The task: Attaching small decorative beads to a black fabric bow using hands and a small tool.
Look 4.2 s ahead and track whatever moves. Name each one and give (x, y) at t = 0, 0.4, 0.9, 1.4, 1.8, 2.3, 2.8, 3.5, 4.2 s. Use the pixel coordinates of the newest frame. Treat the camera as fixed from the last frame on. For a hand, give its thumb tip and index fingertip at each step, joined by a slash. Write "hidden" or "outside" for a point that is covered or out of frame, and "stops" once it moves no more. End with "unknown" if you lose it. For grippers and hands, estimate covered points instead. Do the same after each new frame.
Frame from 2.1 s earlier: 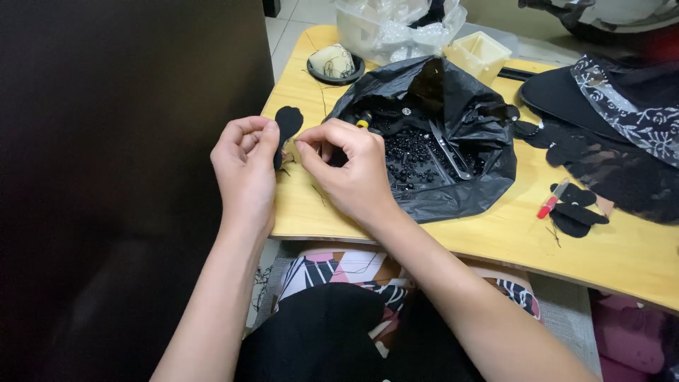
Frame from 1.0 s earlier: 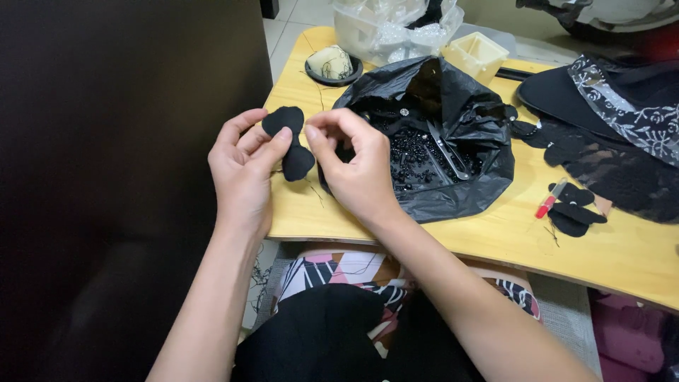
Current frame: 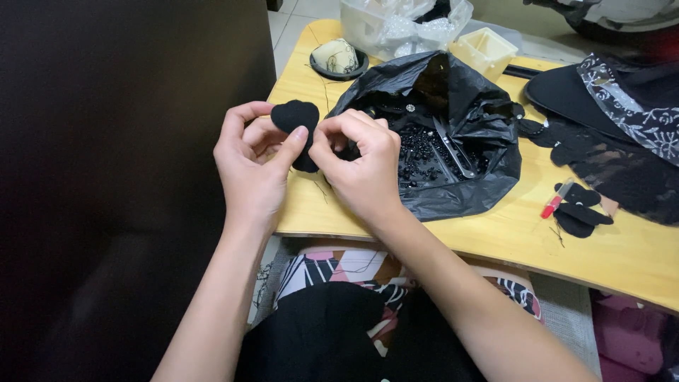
black fabric bow with rhinestone: (300, 137) (281, 130) (288, 133) (285, 134) (286, 135) (300, 117) (306, 117) (289, 111) (305, 123)
left hand: (309, 130)/(277, 108) (280, 119)/(248, 108) (283, 122)/(258, 105) (279, 122)/(259, 105) (281, 122)/(258, 108) (305, 127)/(299, 126) (308, 136)/(309, 136) (296, 126)/(295, 127) (284, 120)/(288, 123)
right hand: (316, 132)/(313, 141) (335, 127)/(331, 128) (309, 129)/(304, 137) (304, 136)/(299, 142) (316, 126)/(309, 134) (318, 126)/(305, 139) (320, 133)/(317, 145) (324, 129)/(316, 122) (316, 133)/(314, 146)

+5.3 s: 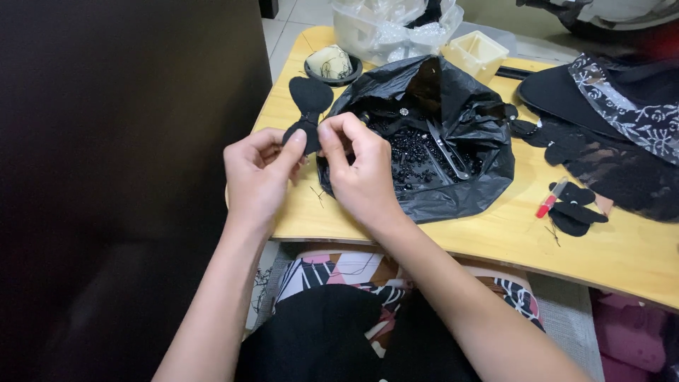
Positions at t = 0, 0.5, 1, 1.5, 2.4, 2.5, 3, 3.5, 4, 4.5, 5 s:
black fabric bow with rhinestone: (309, 117) (297, 108) (285, 104) (277, 107) (282, 110) (288, 112) (272, 104) (284, 97) (403, 115) (515, 131) (428, 138)
left hand: (306, 134)/(305, 143) (297, 126)/(298, 135) (289, 125)/(290, 136) (280, 119)/(281, 146) (278, 121)/(280, 143) (287, 120)/(289, 145) (269, 119)/(274, 137) (277, 124)/(287, 126) (297, 134)/(288, 107) (316, 120)/(326, 120) (338, 122)/(334, 110)
right hand: (323, 125)/(317, 138) (306, 143)/(308, 148) (318, 142)/(314, 145) (297, 154)/(291, 141) (295, 162)/(297, 152) (292, 159)/(291, 153) (295, 183)/(295, 188) (312, 138)/(309, 117) (359, 108)/(348, 117) (510, 118)/(522, 90) (416, 140)/(419, 130)

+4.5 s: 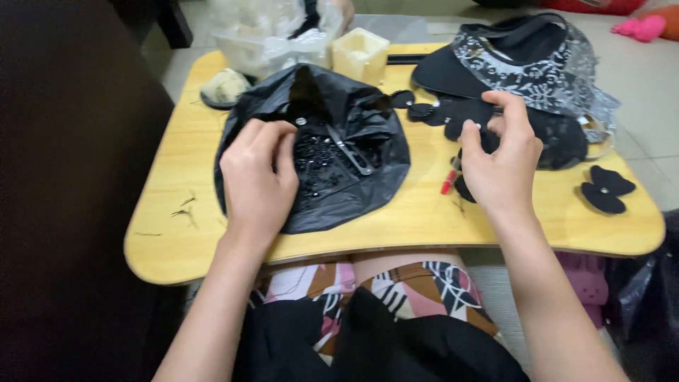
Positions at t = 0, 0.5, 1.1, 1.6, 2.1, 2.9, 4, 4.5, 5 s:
black fabric bow with rhinestone: (483, 136) (397, 146) (390, 125) (378, 127) (367, 146) (353, 136) (339, 137) stops
metal thread snips: (350, 151) (350, 151) hidden hidden hidden (418, 147) (405, 132) (415, 138) (439, 143)
left hand: (286, 132)/(296, 132) (312, 133)/(308, 121) (365, 138)/(377, 136) (370, 128)/(350, 126) (352, 126)/(359, 133) (359, 136)/(353, 121) (355, 129)/(353, 144) (356, 130)/(354, 145) (357, 132)/(348, 154)
right hand: (477, 124)/(487, 97) (386, 149)/(387, 139) (390, 117)/(384, 135) (380, 125)/(370, 122) (382, 117)/(376, 131) (405, 143)/(416, 140) (400, 130)/(395, 134) (400, 132)/(405, 127) (428, 121)/(425, 97)

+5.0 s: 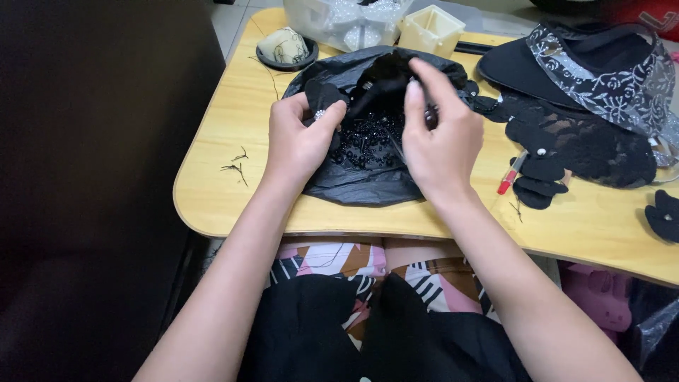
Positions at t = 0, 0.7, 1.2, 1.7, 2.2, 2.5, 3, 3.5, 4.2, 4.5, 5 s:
black fabric bow with rhinestone: (324, 111) (322, 112) (323, 112) (322, 115) (324, 117) (324, 118) (327, 118) (329, 120) (334, 122) (341, 126) (380, 103)
metal thread snips: (426, 108) (368, 118) (365, 118) (365, 116) (360, 116) (359, 115) (360, 116) (361, 116) (367, 122) (379, 132) (388, 136)
left hand: (341, 104)/(333, 127) (339, 106)/(337, 120) (338, 108)/(337, 121) (338, 109)/(337, 121) (342, 112)/(339, 123) (345, 112)/(338, 123) (345, 111)/(336, 124) (349, 112)/(342, 124) (362, 124)/(350, 126) (363, 125)/(354, 136) (361, 119)/(359, 118)
right hand: (415, 87)/(412, 61) (367, 120)/(367, 116) (365, 120)/(365, 114) (365, 121)/(365, 114) (360, 125)/(362, 114) (362, 125)/(364, 111) (362, 125)/(368, 120) (363, 125)/(367, 115) (371, 117)/(381, 109) (356, 114)/(354, 101) (411, 85)/(409, 100)

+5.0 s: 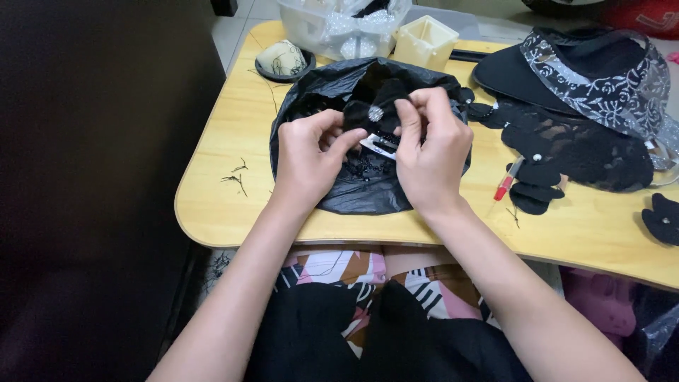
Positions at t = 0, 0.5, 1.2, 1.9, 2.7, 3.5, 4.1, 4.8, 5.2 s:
black fabric bow with rhinestone: (376, 114) (375, 116) (376, 114) (368, 120) (366, 121) (337, 124) (339, 128) (343, 133) (347, 136)
metal thread snips: (383, 146) (380, 148) (383, 147) (383, 147) (382, 146) (374, 144) (392, 112) (364, 126) (366, 125)
left hand: (357, 130)/(356, 128) (356, 119)/(348, 127) (358, 131)/(352, 126) (341, 105)/(352, 116) (334, 99)/(337, 111) (311, 102)/(318, 98) (317, 105)/(321, 101) (330, 112)/(339, 107) (337, 116)/(343, 113)
right hand: (405, 97)/(403, 111) (407, 96)/(400, 111) (409, 94)/(402, 109) (401, 99)/(394, 115) (398, 103)/(389, 119) (380, 128)/(382, 131) (393, 103)/(397, 119) (357, 130)/(356, 124) (360, 126)/(359, 124)

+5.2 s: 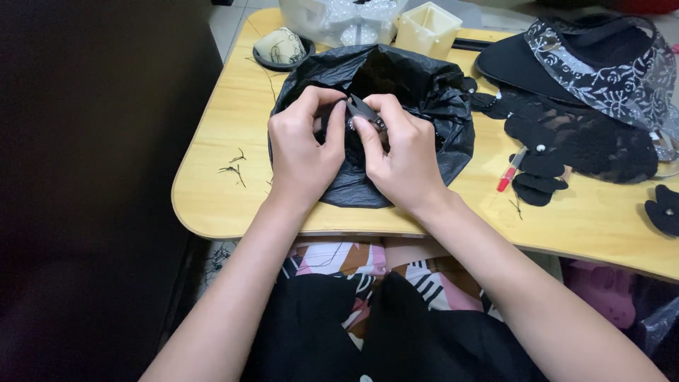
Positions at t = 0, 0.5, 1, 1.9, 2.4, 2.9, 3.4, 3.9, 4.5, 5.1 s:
black fabric bow with rhinestone: (348, 124) (352, 131) (351, 133) (359, 128) (355, 118) (387, 97) (377, 105) (362, 116) (354, 107) (299, 95)
metal thread snips: (367, 114) (362, 112) (359, 111) (380, 102) hidden hidden hidden (407, 138) (407, 138) hidden
left hand: (338, 104)/(343, 100) (340, 106)/(348, 97) (342, 108)/(344, 105) (346, 108)/(344, 106) (343, 92)/(351, 92) (364, 114)/(349, 89) (358, 113)/(363, 112) (353, 101)/(358, 110) (331, 89)/(350, 108) (211, 108)/(221, 68)
right hand: (361, 115)/(360, 112) (359, 118)/(361, 113) (357, 119)/(360, 112) (376, 110)/(385, 104) (358, 106)/(365, 87) (404, 81)/(400, 87) (397, 86)/(392, 88) (398, 83)/(398, 86) (411, 78)/(399, 97) (319, 87)/(334, 129)

